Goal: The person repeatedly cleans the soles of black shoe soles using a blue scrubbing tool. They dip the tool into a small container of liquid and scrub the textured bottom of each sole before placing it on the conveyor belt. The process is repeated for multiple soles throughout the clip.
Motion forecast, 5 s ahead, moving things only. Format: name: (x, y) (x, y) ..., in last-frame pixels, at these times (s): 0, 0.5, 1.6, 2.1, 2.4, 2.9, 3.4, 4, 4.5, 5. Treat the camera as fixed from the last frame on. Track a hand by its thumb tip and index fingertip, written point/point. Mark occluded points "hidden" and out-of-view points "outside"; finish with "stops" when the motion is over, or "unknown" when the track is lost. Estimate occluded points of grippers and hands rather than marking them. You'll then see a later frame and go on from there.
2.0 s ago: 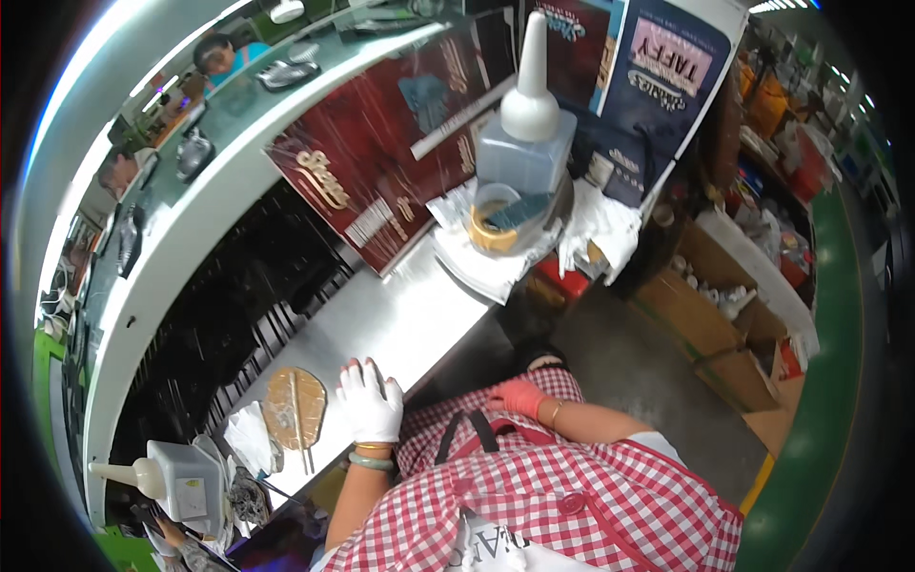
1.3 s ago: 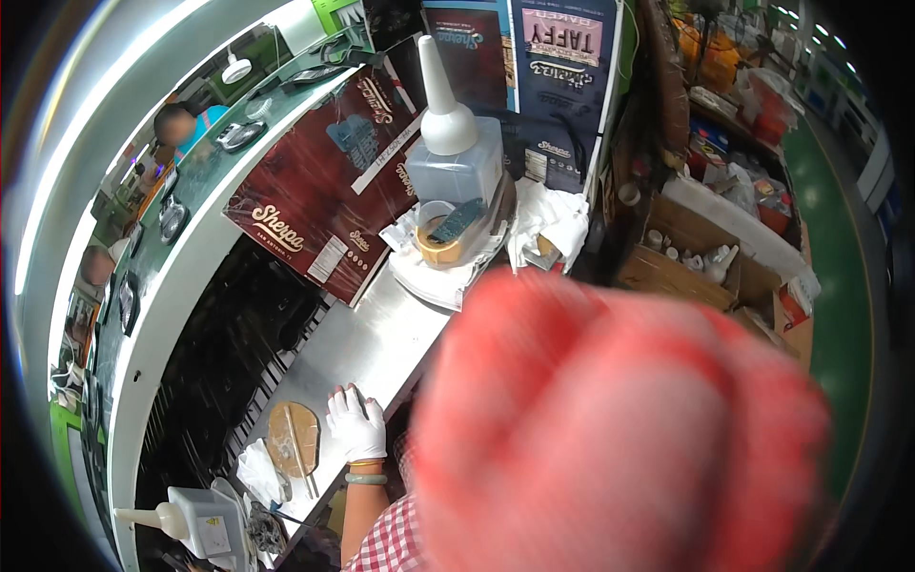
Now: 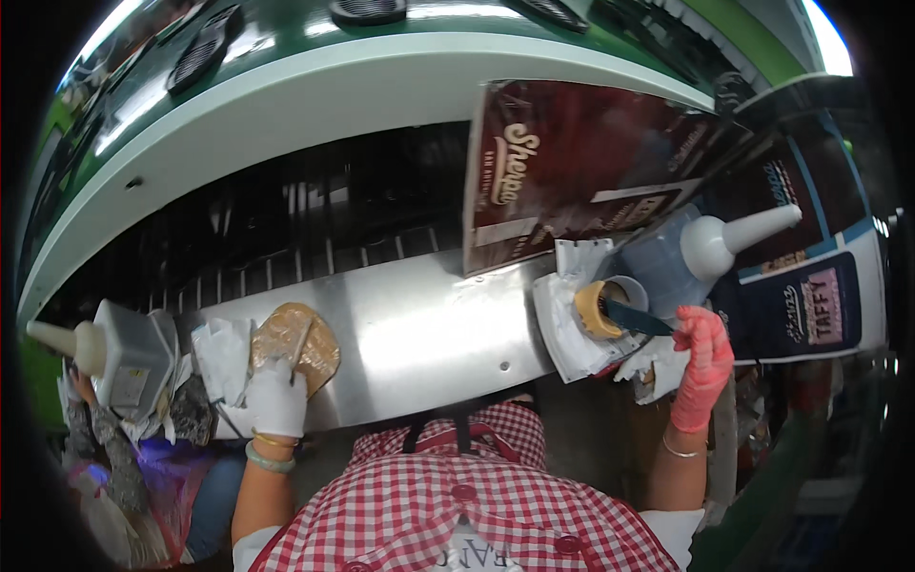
thin swab stick: (299, 349) (295, 355) (578, 266) (567, 264) (561, 263) (542, 267) (558, 249) (596, 246) (458, 286) (268, 332)
left hand: (294, 378)/(283, 374) (287, 375)/(280, 363) (561, 275)/(568, 263) (566, 274)/(575, 267) (554, 267)/(567, 263) (531, 276)/(537, 261) (562, 278)/(560, 270) (585, 269)/(578, 265) (464, 323)/(461, 322) (279, 352)/(278, 350)
right hand: (700, 319)/(686, 322) (698, 298)/(702, 292) (689, 296)/(694, 278) (687, 301)/(693, 282) (684, 302)/(691, 281) (683, 301)/(691, 281) (686, 300)/(691, 281) (688, 300)/(691, 280) (687, 296)/(692, 277) (694, 330)/(697, 311)

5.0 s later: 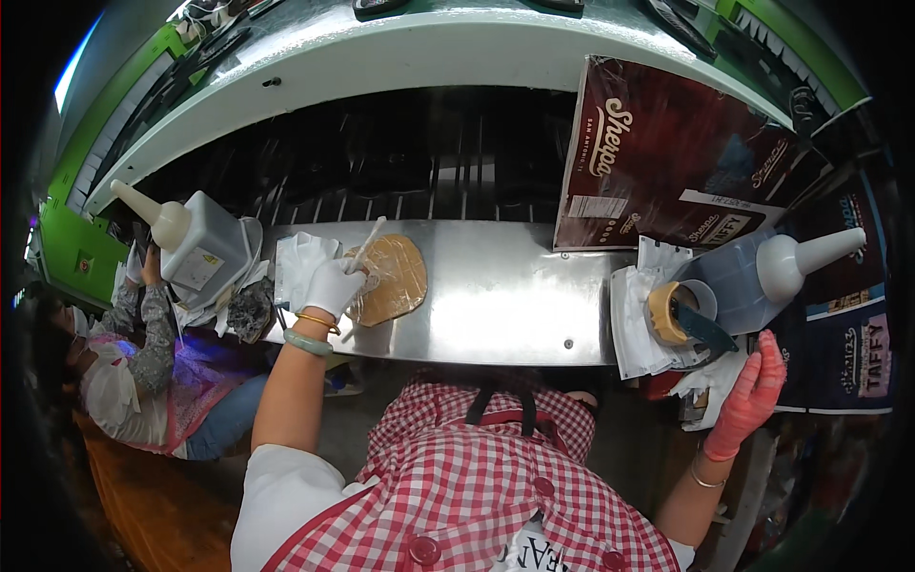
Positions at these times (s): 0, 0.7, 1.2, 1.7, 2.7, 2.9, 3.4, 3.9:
thin swab stick: (359, 253) (352, 265) (360, 263) (353, 269) (364, 282) stops
left hand: (363, 273)/(362, 273) (344, 287)/(345, 265) (351, 280)/(354, 269) (367, 292)/(365, 287) (369, 408)/(366, 400) (344, 402)/(344, 403) (369, 390)/(371, 387) (399, 406)/(403, 395)
right hand: (755, 356)/(762, 336) (542, 339)/(543, 326) (534, 325)/(533, 313) (533, 326)/(533, 312) (435, 327)/(432, 291) unknown

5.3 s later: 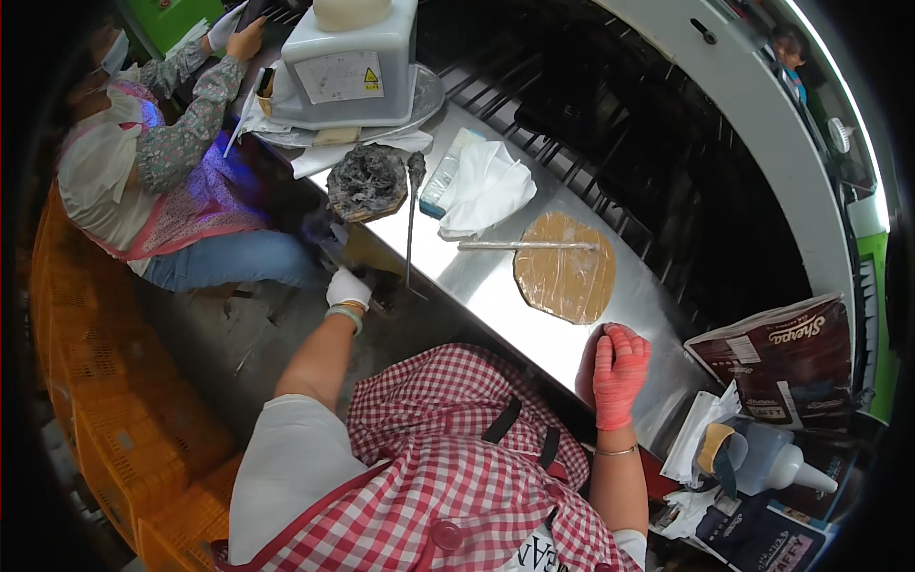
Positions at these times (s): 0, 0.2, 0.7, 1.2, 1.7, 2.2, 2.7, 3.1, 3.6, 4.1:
plastic bottle with blue cap: hidden (364, 278) (349, 261) (349, 259) (349, 256) (365, 274) (362, 274) (358, 275) hidden hidden
left hand: (370, 273)/(353, 274) (367, 278)/(349, 274) (334, 254)/(313, 255) (372, 261)/(362, 257) (352, 259)/(335, 248) (370, 279)/(353, 269) (389, 272)/(374, 265) (349, 276)/(330, 265) (368, 269)/(357, 258) (389, 280)/(378, 267)

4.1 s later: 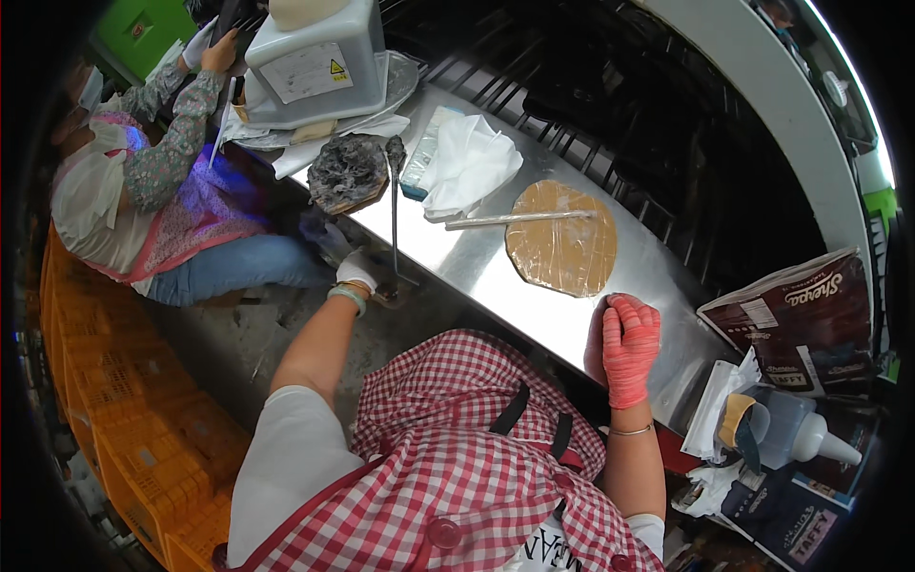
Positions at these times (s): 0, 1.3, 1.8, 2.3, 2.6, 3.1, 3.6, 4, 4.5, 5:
blue scrubbing tool: (748, 443) (748, 443) (748, 443) (748, 443) (748, 443) (758, 429) (746, 433) (756, 440) (743, 436) (713, 417)
black shoe sole: hidden hidden outside outside outside (690, 362) (668, 389) (720, 399) (716, 402) (687, 376)
left hand: (389, 270)/(377, 258) (693, 230)/(710, 221) outside outside outside (608, 375)/(639, 318) (631, 340)/(633, 374) (683, 360)/(682, 380) (683, 374)/(682, 368) (644, 323)/(654, 355)
right hand: (613, 314)/(615, 302) (650, 401)/(654, 398) (726, 507)/(713, 496) (758, 474)/(759, 468) (752, 484)/(748, 483) (766, 437)/(769, 426) (762, 440)/(761, 434) (771, 452)/(766, 443) (760, 449)/(755, 441) (750, 436)/(740, 423)

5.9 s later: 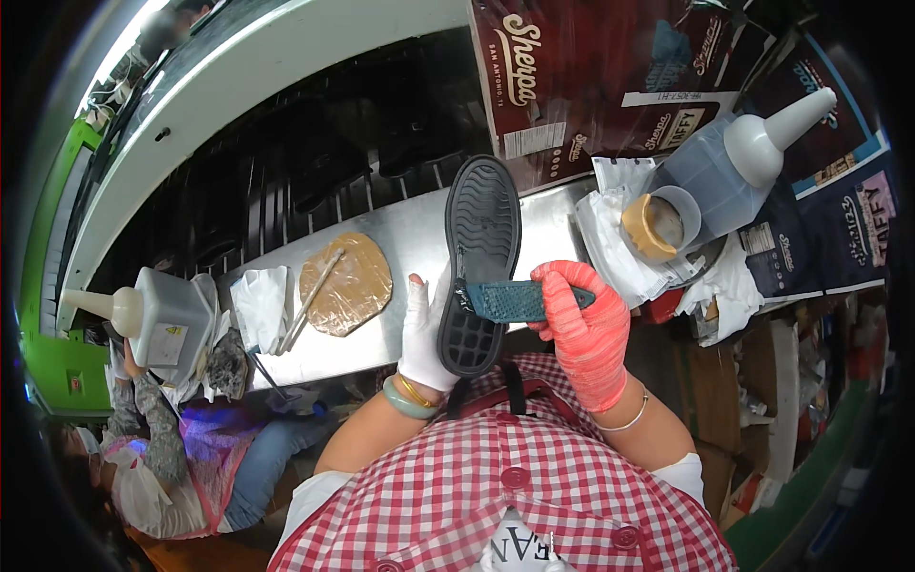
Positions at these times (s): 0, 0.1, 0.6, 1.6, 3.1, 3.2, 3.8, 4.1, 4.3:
blue scrubbing tool: (518, 300) (510, 305) (498, 336) (478, 365) (542, 360) (548, 353) (692, 238) (687, 237) (682, 244)
black shoe sole: (479, 265) (475, 262) (473, 264) (494, 365) (486, 358) (485, 352) (450, 277) (471, 283) (483, 289)
left hand: (405, 277)/(472, 257) (401, 276)/(467, 253) (401, 277)/(467, 253) (453, 279)/(530, 327) (438, 274)/(501, 334) (436, 276)/(496, 325) (384, 309)/(435, 301) (415, 307)/(466, 302) (426, 307)/(474, 305)
right hand: (548, 276)/(535, 275) (541, 283)/(529, 281) (523, 315)/(515, 308) (485, 326)/(482, 335) (576, 335)/(562, 332) (589, 326)/(573, 323) (714, 228)/(704, 225) (708, 225)/(699, 226) (713, 232)/(697, 232)

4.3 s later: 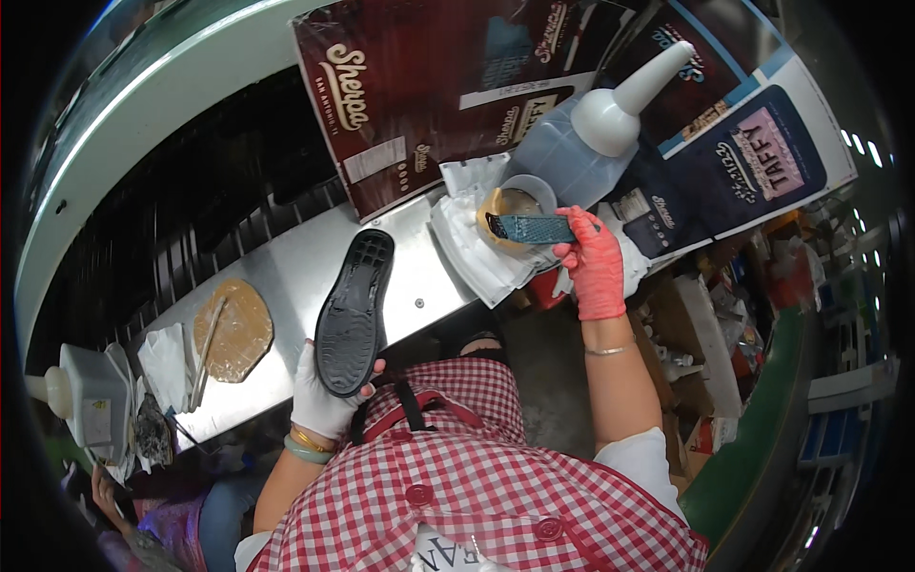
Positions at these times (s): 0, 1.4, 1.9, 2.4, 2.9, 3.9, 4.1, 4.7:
blue scrubbing tool: (538, 229) (360, 287) (364, 296) (349, 349) (339, 383) (259, 349) (271, 338) (301, 323)
black shoe sole: (353, 312) (318, 317) (324, 319) (319, 313) (320, 318) (290, 342) (287, 337) (297, 332)
left hand: (304, 339)/(347, 329) (293, 405)/(350, 347) (294, 401)/(353, 347) (277, 366)/(328, 328) (275, 362)/(322, 327) (259, 318)/(290, 326) (258, 302)/(290, 317) (256, 304)/(278, 310)
right hand: (570, 210)/(554, 214) (399, 266)/(382, 257) (398, 264)/(379, 266) (375, 323)/(362, 326) (354, 359)/(345, 357) (262, 323)/(264, 327) (276, 311)/(276, 318) (305, 301)/(305, 309)

